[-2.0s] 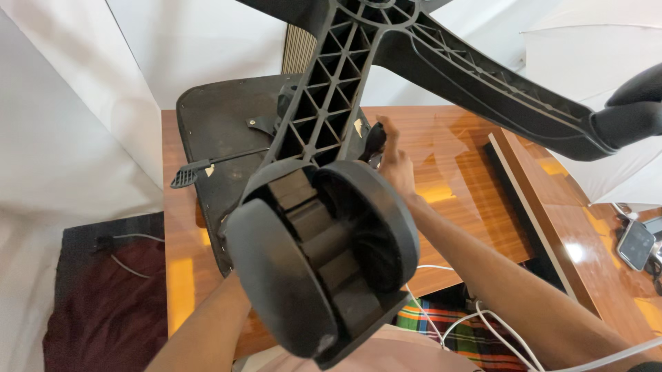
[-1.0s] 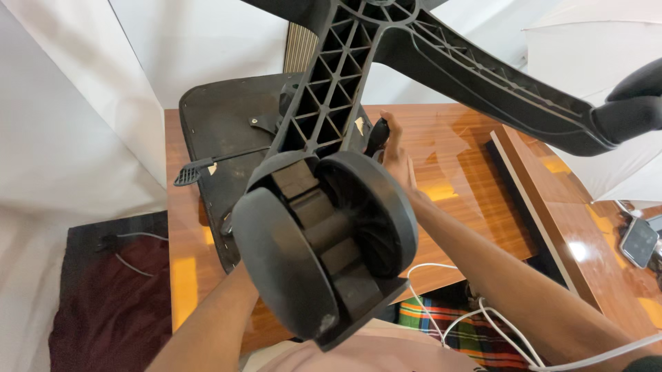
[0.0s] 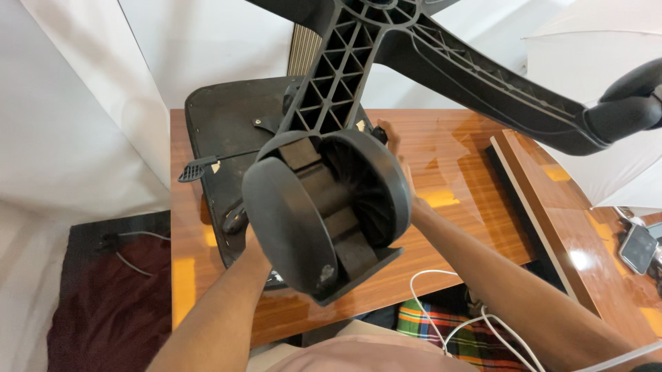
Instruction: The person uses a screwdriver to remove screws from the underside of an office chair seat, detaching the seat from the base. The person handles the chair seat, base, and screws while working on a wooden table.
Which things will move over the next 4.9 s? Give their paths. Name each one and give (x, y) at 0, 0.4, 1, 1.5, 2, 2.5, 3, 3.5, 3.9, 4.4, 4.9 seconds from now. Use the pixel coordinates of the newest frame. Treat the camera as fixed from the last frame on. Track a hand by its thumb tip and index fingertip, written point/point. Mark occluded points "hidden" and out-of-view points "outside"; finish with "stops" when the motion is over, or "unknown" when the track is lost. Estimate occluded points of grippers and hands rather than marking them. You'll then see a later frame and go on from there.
black-handled screwdriver: (379, 135) (378, 133) (378, 129) (390, 129) (386, 129) hidden hidden hidden hidden (331, 141) (331, 137)
black five-star chair base with casters: (379, 10) (379, 10) (379, 10) (379, 10) (379, 10) (379, 10) (379, 10) (379, 10) (352, 61) (345, 34) outside
left hand: (297, 217)/(296, 195) (293, 218)/(291, 199) (295, 218)/(298, 198) (292, 218)/(297, 199) (290, 216)/(296, 196) (278, 221)/(286, 203) (281, 216)/(290, 196) (316, 154)/(248, 115) (323, 137)/(290, 40) (285, 75)/(273, 59) (282, 134)/(277, 102)
right hand: (354, 163)/(375, 124) (358, 169)/(379, 129) (360, 179)/(381, 137) (358, 169)/(380, 129) (360, 176)/(383, 135) (371, 175)/(395, 135) (381, 184)/(408, 144) (338, 162)/(363, 122) (320, 165)/(343, 126) (317, 155)/(348, 116) (318, 152)/(341, 114)

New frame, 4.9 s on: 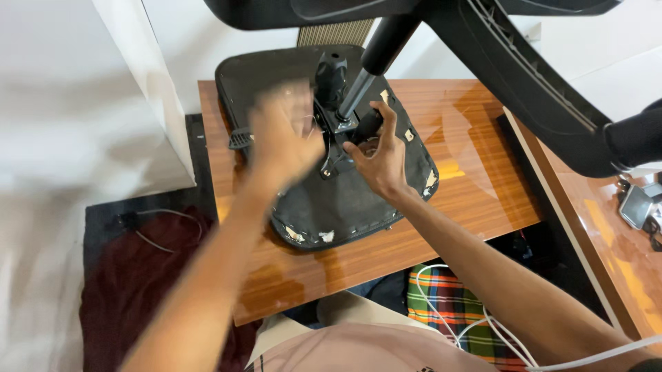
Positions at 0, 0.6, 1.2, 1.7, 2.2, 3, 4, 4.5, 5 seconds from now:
black-handled screwdriver: (364, 128) (354, 143) (358, 143) (361, 144) (359, 149) (362, 153) (356, 149) (357, 149) (363, 147)
left hand: (324, 128)/(317, 94) (323, 226)/(325, 182) (324, 229)/(328, 185) (322, 229)/(330, 179) (324, 229)/(327, 177) (322, 226)/(328, 182) (317, 229)/(321, 199) (319, 228)/(324, 195) (318, 221)/(323, 194)
right hand: (350, 143)/(376, 105) (348, 128)/(370, 138) (353, 141)/(366, 131) (363, 126)/(383, 132) (360, 145)/(371, 137) (359, 144)/(373, 138) (355, 130)/(367, 131) (357, 141)/(362, 131) (364, 140)/(376, 115)

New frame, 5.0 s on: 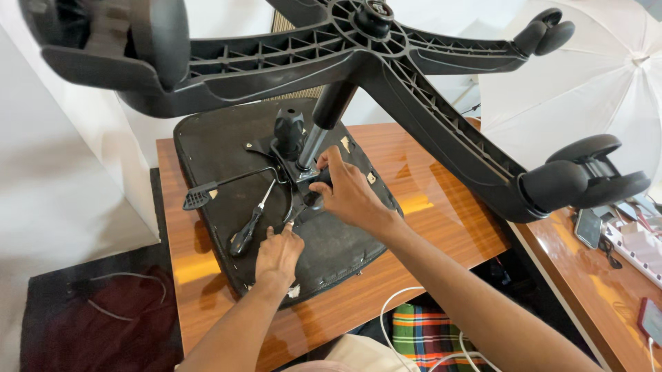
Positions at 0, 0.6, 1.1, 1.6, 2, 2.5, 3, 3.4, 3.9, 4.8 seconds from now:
left hand: (281, 270)/(284, 241) (279, 252)/(284, 245) stops
right hand: (313, 188)/(322, 164) (316, 177)/(329, 167) (304, 186)/(309, 166) (300, 183)/(314, 171) (306, 183)/(320, 160) (324, 185)/(320, 159) (314, 185)/(321, 160) (304, 185)/(317, 164) stops

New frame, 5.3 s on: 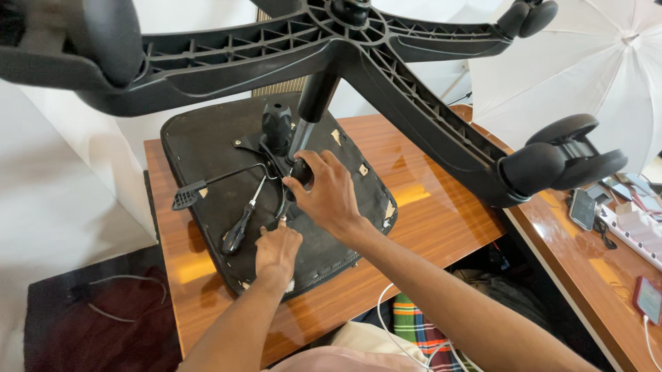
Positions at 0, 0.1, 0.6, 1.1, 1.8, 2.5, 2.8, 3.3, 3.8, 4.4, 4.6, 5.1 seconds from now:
left hand: (277, 249)/(282, 240) (278, 248)/(282, 239) (282, 253)/(287, 238) (277, 259)/(282, 234) (278, 261)/(281, 240) (274, 256)/(278, 234) (276, 244)/(279, 237) (277, 245)/(281, 237) (279, 246)/(284, 232) stops

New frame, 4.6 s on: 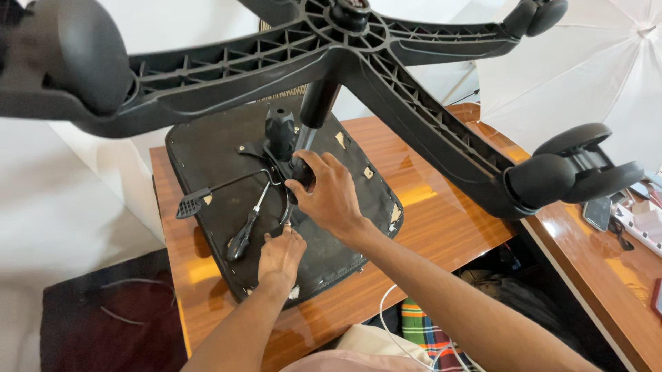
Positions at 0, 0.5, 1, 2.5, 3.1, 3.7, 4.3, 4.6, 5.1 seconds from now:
black-handled screwdriver: (295, 186) (297, 187) (296, 186) (306, 199) (304, 199) (304, 199) (307, 195) (310, 197) (301, 195)
left hand: (284, 250)/(289, 232) (283, 250)/(288, 233) (281, 252)/(286, 235) (274, 257)/(279, 242) (276, 252)/(281, 242) (278, 251)/(283, 246) (277, 250)/(281, 244) (277, 248)/(282, 242) (280, 247)/(283, 239)
right hand: (288, 184)/(296, 155) (291, 185)/(297, 157) (293, 185)/(295, 156) (310, 188)/(312, 178) (303, 187)/(310, 179) (316, 200)/(307, 189) (315, 196)/(311, 180) (309, 180)/(323, 175) (309, 199)/(299, 179)

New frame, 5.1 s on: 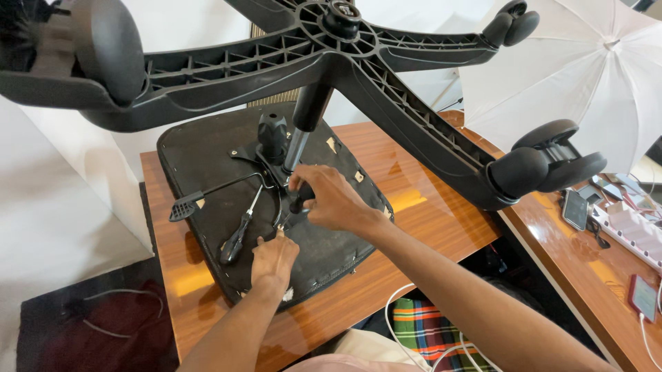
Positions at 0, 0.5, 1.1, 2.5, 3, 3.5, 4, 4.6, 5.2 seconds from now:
left hand: (275, 254)/(278, 246) (278, 252)/(281, 245) (276, 267)/(280, 232) (273, 273)/(275, 247) (273, 264)/(277, 245) (274, 274)/(277, 245) (269, 265)/(274, 246) (270, 263)/(278, 233) (272, 261)/(278, 236)
right hand: (305, 205)/(296, 186) (304, 204)/(302, 186) (308, 192)/(312, 166) (307, 189)/(316, 161) (293, 193)/(293, 166) (307, 184)/(293, 165) (294, 195)/(288, 167) (306, 186)/(293, 164) (297, 181)/(292, 164)

